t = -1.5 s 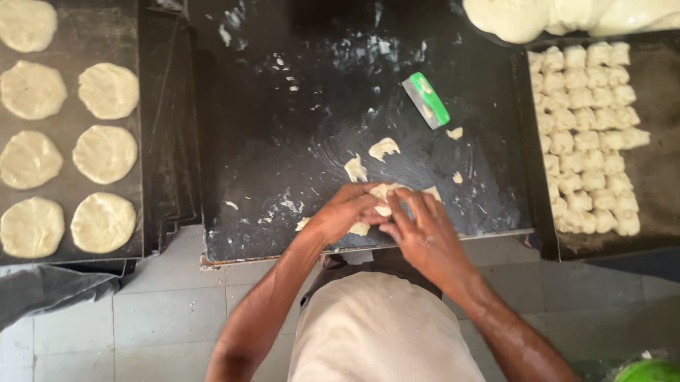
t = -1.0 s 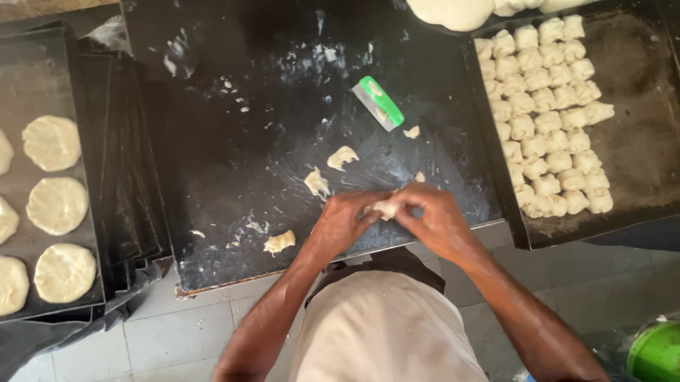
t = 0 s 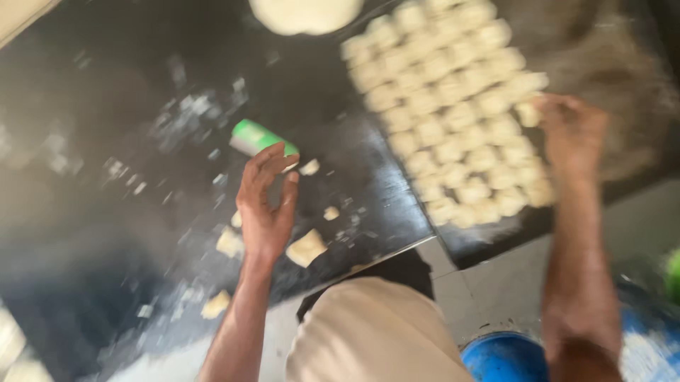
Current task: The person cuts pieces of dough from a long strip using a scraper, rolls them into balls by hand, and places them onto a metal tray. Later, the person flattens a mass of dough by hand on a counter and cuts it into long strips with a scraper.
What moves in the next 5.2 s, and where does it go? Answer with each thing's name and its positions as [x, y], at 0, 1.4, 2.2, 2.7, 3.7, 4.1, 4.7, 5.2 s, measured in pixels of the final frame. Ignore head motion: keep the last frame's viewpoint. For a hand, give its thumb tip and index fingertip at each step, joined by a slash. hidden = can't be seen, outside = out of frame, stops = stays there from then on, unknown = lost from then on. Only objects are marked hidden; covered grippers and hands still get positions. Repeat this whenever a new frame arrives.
small dough piece: [527, 112] [485, 92] stops
small dough piece: [306, 248] [220, 317] [344, 242] [508, 113] [492, 113] stops
small dough piece: [231, 311] [231, 311] [231, 311] [231, 311] [180, 309] [223, 301] [262, 282] [305, 225]
left hand: [299, 178]/[299, 157] [249, 294]/[259, 270] [333, 257]/[354, 241] [231, 277]/[223, 254] [182, 308]/[189, 282] [227, 321]/[211, 277] [259, 302]/[252, 277] [302, 253]/[301, 232]
right hand: [535, 102]/[542, 99] [246, 317]/[228, 309] [363, 244]/[360, 230] [521, 110]/[524, 105] [239, 271]/[227, 262] [225, 302]/[213, 280] [265, 291]/[256, 268] [304, 248]/[300, 211]

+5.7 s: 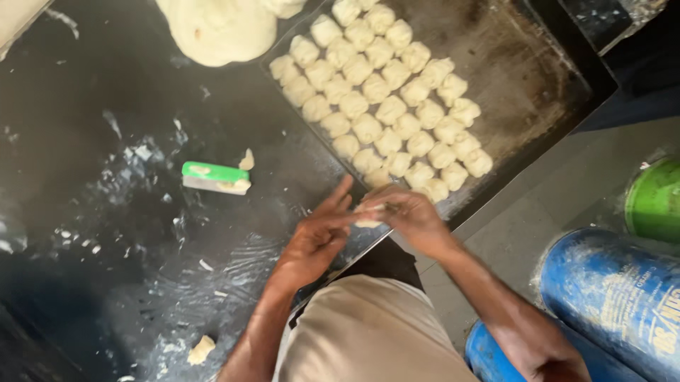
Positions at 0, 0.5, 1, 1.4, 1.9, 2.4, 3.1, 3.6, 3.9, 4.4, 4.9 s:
green-handled dough scraper: [216, 178] [216, 178] [216, 178] [216, 178] [216, 178] [159, 208] [95, 292] [95, 292] [95, 292] [95, 292] [98, 310]
large slab of dough: [221, 28] [221, 28] [221, 28] [221, 28] [221, 28] [221, 28] outside outside [78, 150] [160, 203] [193, 224]
small dough piece: [369, 214] [467, 126] [467, 126] [467, 126] [467, 126] [467, 126] hidden hidden hidden hidden hidden
small dough scrap: [201, 349] [201, 349] outside [203, 378] [205, 301] [121, 305] hidden hidden hidden hidden hidden
tiny dough scrap: [246, 160] [246, 160] [239, 171] [256, 171] [203, 276] hidden hidden hidden hidden hidden hidden
left hand: [347, 232]/[364, 206] [203, 311]/[191, 289] outside/[187, 381] outside/[198, 361] [203, 316]/[200, 290] [127, 310]/[118, 290] [229, 73]/[169, 4] outside outside [198, 264]/[136, 220] [116, 290]/[114, 261]
right hand: [387, 218]/[377, 201] [506, 135]/[538, 106] [238, 180]/[229, 175] [243, 184]/[238, 180] [203, 288]/[177, 278] [171, 223]/[168, 203] [262, 34]/outside outside unknown

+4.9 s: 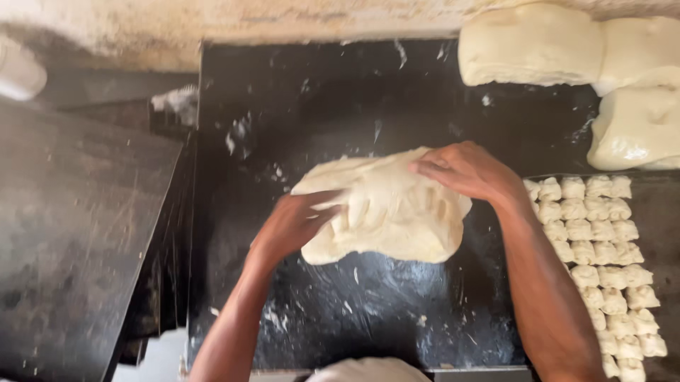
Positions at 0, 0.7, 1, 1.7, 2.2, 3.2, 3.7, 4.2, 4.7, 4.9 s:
green-handled dough scraper: [279, 214] [272, 237] [282, 275] [273, 272] [282, 292] stops
large slab of dough: [382, 207] [376, 193] [376, 193] [376, 193] [383, 172] [400, 199] [430, 164] [386, 215] [391, 215] [408, 189]
left hand: [337, 210]/[337, 189] [270, 257]/[257, 234] [280, 285]/[264, 275] [258, 279]/[253, 278] [256, 230]/[257, 216] [359, 177]/[327, 133] [375, 168]/[372, 117] [344, 311]/[333, 257] [404, 254]/[378, 211] [395, 222]/[377, 167]
right hand: [415, 171]/[420, 169] outside [654, 108]/[678, 96] unknown

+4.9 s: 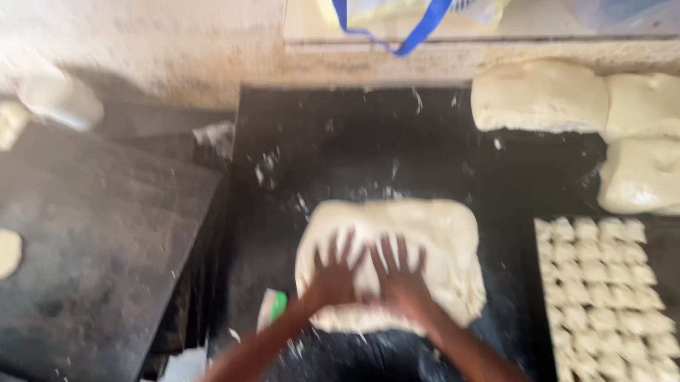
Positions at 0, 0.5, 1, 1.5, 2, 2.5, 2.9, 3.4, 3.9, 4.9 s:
large slab of dough: [390, 263] [386, 300] [388, 275] [387, 296] [373, 305] [399, 282] [401, 275] [392, 291] [376, 300] [376, 299]
left hand: [377, 295]/[363, 241] [370, 233]/[350, 194] [358, 301]/[347, 251] outside/[374, 312] [452, 356]/[431, 313] [443, 275]/[430, 214] [375, 240]/[359, 198] [338, 271]/[333, 235] outside/[328, 331] [416, 295]/[398, 245]
right hand: [362, 297]/[375, 256] [392, 202]/[399, 184] [422, 279]/[438, 242] [435, 370]/[430, 324] [459, 292]/[447, 287] [425, 241]/[433, 214] [409, 247]/[415, 212] [333, 275]/[337, 233] outside/[356, 344] [447, 246]/[449, 230]

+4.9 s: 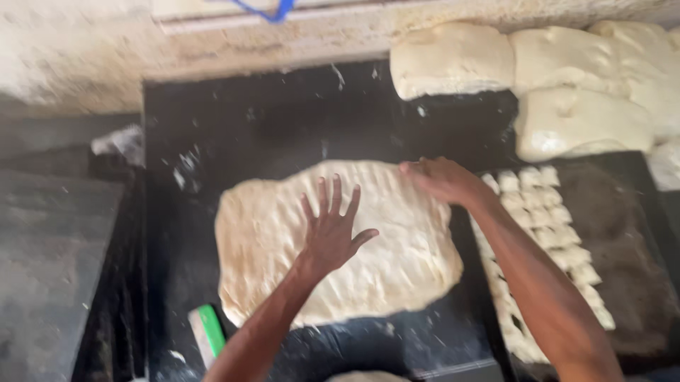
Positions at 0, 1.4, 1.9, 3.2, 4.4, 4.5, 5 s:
green-handled dough scraper: [207, 333] [207, 333] [207, 333] [207, 333] [207, 333] [207, 333] [219, 290]
large slab of dough: [338, 244] [326, 257] [325, 257] [317, 255] [330, 244] stops
left hand: [372, 233]/[350, 188] [319, 356]/[299, 306] [231, 358]/[203, 323] [300, 250]/[273, 208] [158, 268]/[142, 242] [154, 280]/[141, 255] [191, 283]/[185, 263]
right hand: [400, 181]/[402, 166] [437, 252]/[419, 235] [506, 153]/[519, 150] [310, 235]/[306, 204] [248, 350]/[253, 322] [208, 379]/[214, 333] [232, 296]/[240, 262]

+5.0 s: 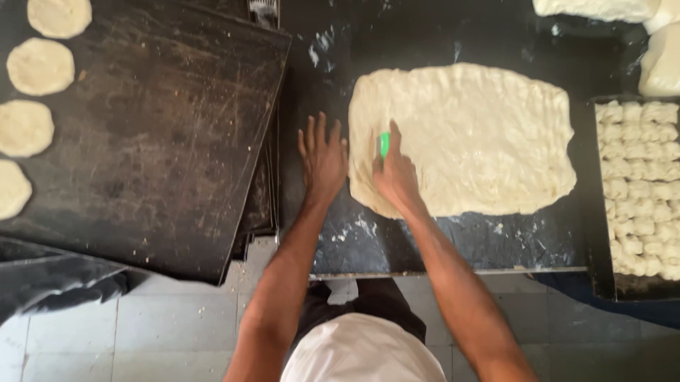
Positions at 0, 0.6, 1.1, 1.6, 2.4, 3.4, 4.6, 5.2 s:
green-handled dough scraper: [384, 145] [382, 131] [381, 119] [408, 123] [446, 127] hidden [484, 148] hidden
left hand: [340, 139]/[334, 119] [343, 122]/[341, 103] [342, 124]/[338, 105] [348, 123]/[343, 104] [344, 112]/[341, 93] [349, 104]/[347, 86] [349, 102]/[350, 84] [348, 106]/[351, 90]
right hand: [378, 157]/[392, 127] [379, 119]/[383, 89] [387, 131]/[388, 105] [403, 117]/[409, 91] [428, 78]/[436, 52] [452, 86]/[463, 59] [473, 148]/[480, 124] [501, 117]/[512, 96]

